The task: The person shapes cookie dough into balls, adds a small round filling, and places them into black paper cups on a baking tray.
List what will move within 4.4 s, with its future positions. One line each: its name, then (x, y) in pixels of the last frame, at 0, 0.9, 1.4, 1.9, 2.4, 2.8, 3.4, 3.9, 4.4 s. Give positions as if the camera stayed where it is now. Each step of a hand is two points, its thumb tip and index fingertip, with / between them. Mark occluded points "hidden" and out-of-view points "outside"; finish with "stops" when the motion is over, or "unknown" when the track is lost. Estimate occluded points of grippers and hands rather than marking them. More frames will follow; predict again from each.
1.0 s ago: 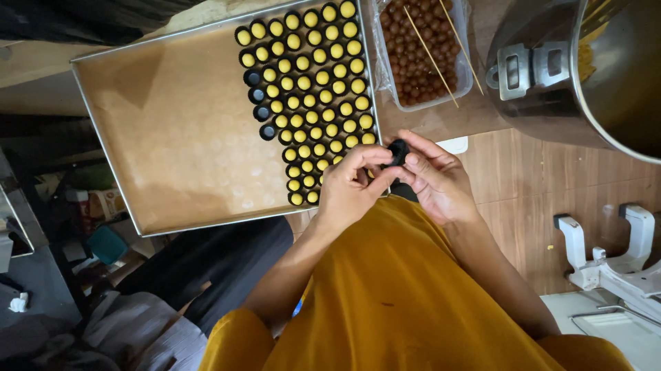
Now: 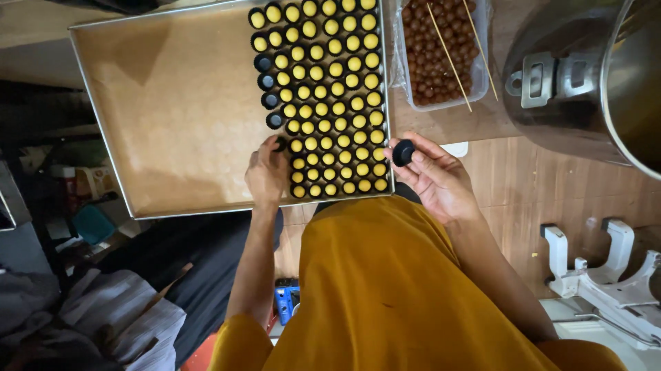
black paper cup: hidden hidden hidden (405, 152) (397, 153) (367, 166) (384, 149) (359, 152) (276, 156)
black paper cup: (403, 153) (404, 154) (407, 150) (408, 152) (401, 153) (404, 154) (393, 171) (385, 183) (399, 168)
left hand: (279, 152)/(273, 137) (340, 153)/(334, 136) (405, 168)/(397, 150) (392, 164)/(388, 141) (388, 162)/(380, 143) (359, 162)/(361, 148) (392, 166)/(383, 155) (360, 165)/(352, 162) (280, 166)/(274, 159)
right hand: (419, 155)/(409, 136) (419, 157)/(410, 137) (420, 158)/(412, 136) (422, 155)/(413, 137) (414, 157)/(405, 137) (419, 151)/(405, 135) (421, 138)/(381, 139) (405, 143)/(376, 153) (415, 141)/(389, 147)

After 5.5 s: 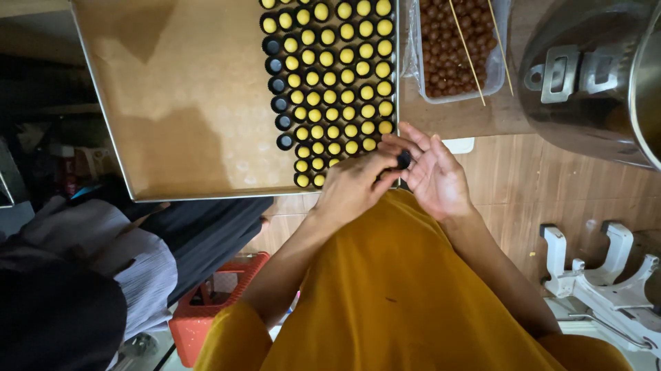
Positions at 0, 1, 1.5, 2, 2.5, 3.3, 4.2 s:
black paper cup: hidden (409, 151) (327, 144) (285, 162) (288, 159) stops
black paper cup: (403, 159) (411, 150) (410, 149) (402, 148) (405, 149) (404, 147) (287, 175)
left hand: (393, 170)/(385, 161) (401, 163)/(400, 145) (325, 151)/(317, 137) (290, 175)/(286, 160) (288, 169)/(288, 155) (399, 163)/(396, 152) (289, 187)/(288, 176)
right hand: (439, 134)/(400, 126) (422, 151)/(411, 137) (423, 149)/(408, 136) (415, 147)/(399, 136) (419, 146)/(401, 136) (419, 147)/(403, 136) (408, 140)/(385, 133)

